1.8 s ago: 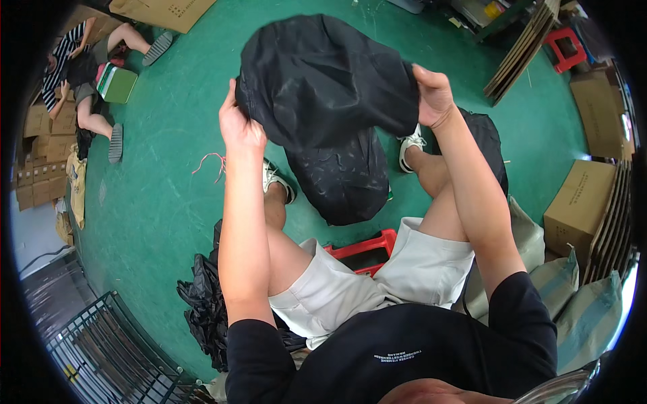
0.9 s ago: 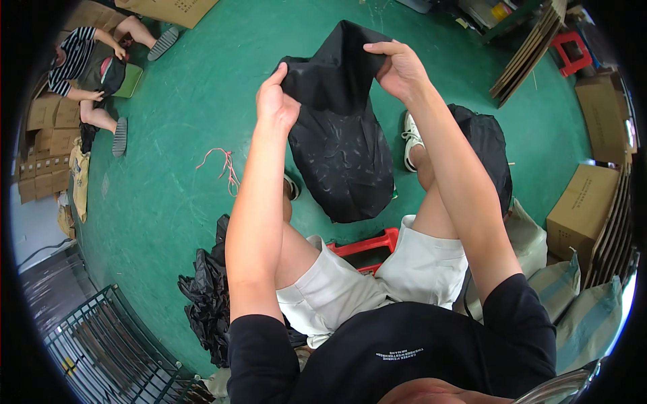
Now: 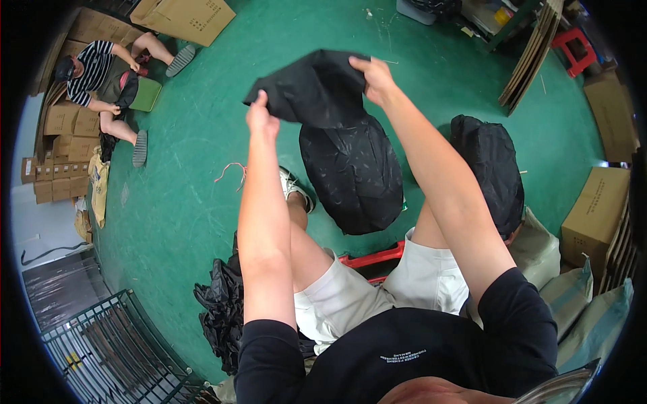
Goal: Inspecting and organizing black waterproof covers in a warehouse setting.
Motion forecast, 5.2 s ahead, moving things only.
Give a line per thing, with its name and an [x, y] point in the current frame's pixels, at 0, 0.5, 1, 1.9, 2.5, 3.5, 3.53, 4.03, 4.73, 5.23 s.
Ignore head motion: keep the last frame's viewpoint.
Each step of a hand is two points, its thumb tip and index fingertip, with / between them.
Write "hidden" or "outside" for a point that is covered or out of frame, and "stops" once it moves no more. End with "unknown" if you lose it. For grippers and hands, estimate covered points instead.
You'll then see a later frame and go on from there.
black waterproof cover: [313, 89] [347, 156] [352, 159] [354, 194] stops
black waterproof cover: hidden hidden hidden hidden [305, 331] [154, 317] [149, 301] [375, 112] [348, 127] [328, 73]
left hand: [260, 90]/[265, 86] [314, 176]/[310, 182] [329, 193]/[327, 199] [259, 285]/[260, 284] [318, 326]/[312, 338] [160, 306]/[180, 309] [176, 294]/[193, 297] [406, 165]/[392, 159] [327, 91]/[322, 86] [369, 90]/[353, 67]
right hand: [351, 57]/[348, 56] [390, 156]/[394, 160] [393, 170]/[397, 174] [471, 100]/[476, 102] [477, 152]/[485, 162] [414, 147]/[416, 148] [409, 147]/[407, 149] [378, 87]/[372, 69] [371, 88]/[373, 88] [345, 105]/[356, 71]

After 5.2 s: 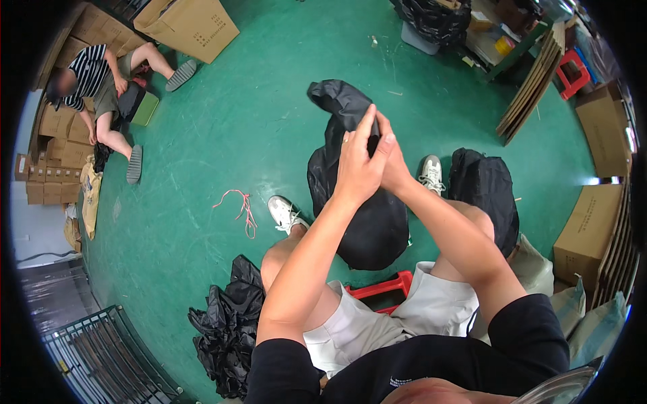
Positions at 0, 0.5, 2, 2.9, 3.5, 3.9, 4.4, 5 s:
black waterproof cover: [344, 113] [367, 160] [341, 161] [351, 158] [377, 156] [359, 154] [346, 130] [360, 126]
left hand: [387, 135]/[370, 108] [344, 133]/[321, 98] [300, 116]/[337, 124] [295, 105]/[315, 119] [326, 144]/[343, 133] [299, 121]/[315, 108] [306, 116]/[282, 108] [318, 109]/[292, 90]
right hand: [358, 146]/[371, 111] [390, 133]/[364, 124] [386, 144]/[376, 141] [389, 121]/[377, 124] [430, 102]/[409, 110] [430, 110]/[400, 108] [399, 126]/[385, 117] [415, 112]/[405, 112]

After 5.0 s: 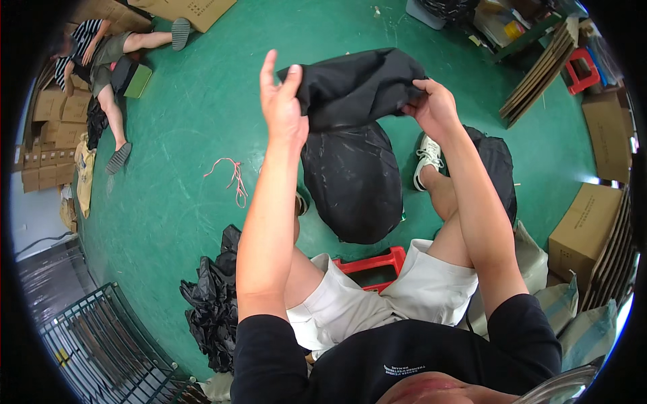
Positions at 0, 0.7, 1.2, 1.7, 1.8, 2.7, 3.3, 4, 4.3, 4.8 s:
black waterproof cover: [354, 89] [342, 104] [332, 126] [349, 173] [347, 175] [351, 201] stops
black waterproof cover: hidden hidden hidden hidden hidden hidden hidden [215, 327] [150, 288] [363, 78]
left hand: [310, 72]/[284, 53] [312, 81]/[301, 69] [307, 121]/[299, 114] [326, 188]/[309, 192] [325, 194]/[316, 200] [355, 228]/[350, 224] [239, 311]/[237, 322] [214, 324]/[213, 326] [138, 281]/[139, 279] [375, 160]/[373, 157]
right hand: [416, 82]/[406, 81] [385, 69]/[381, 67] [381, 104]/[382, 106] [397, 173]/[403, 178] [394, 176]/[399, 182] [405, 186]/[411, 187] [496, 145]/[504, 150] [462, 157]/[466, 158] [427, 149]/[429, 148] [374, 91]/[361, 88]

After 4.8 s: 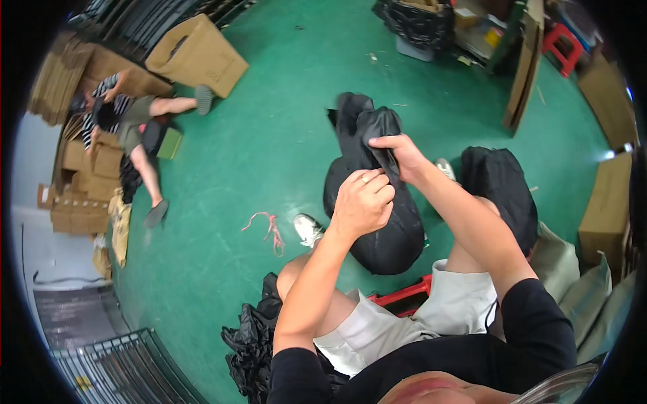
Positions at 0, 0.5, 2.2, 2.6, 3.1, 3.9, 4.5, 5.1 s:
black waterproof cover: [366, 131] [381, 157] [385, 188] [366, 181] [388, 173] [362, 172] [374, 172] [366, 134]
left hand: [386, 196]/[383, 193] [358, 157]/[339, 138] [344, 166]/[343, 172] [293, 146]/[317, 148] [337, 167]/[344, 173] [300, 151]/[326, 149] [293, 152]/[311, 138] [289, 145]/[303, 134]
right hand: [377, 139]/[368, 139] [398, 151]/[378, 143] [413, 159]/[395, 151] [412, 184]/[399, 182] [427, 142]/[404, 129] [414, 136]/[401, 134] [451, 113]/[405, 125] [437, 104]/[419, 102]

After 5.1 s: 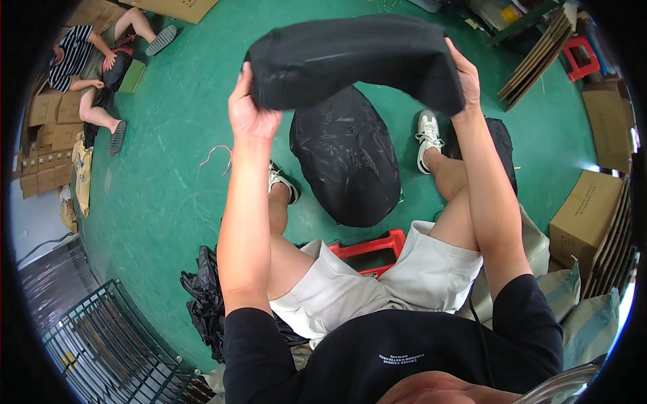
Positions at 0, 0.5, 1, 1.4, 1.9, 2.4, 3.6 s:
black waterproof cover: [354, 59] [373, 82] [338, 74] [319, 61] [346, 145] [347, 144] [348, 151]
left hand: [252, 63]/[273, 51] [311, 66]/[315, 53] [297, 56]/[305, 55] [266, 54]/[280, 51] [316, 169]/[318, 179] [323, 184]/[330, 195] [339, 139]/[318, 116]
right hand: [447, 46]/[426, 38] [455, 46]/[432, 41] [383, 38]/[372, 39] [374, 33]/[363, 34] [392, 148]/[395, 155] [382, 169]/[385, 170] [385, 187]/[388, 195]

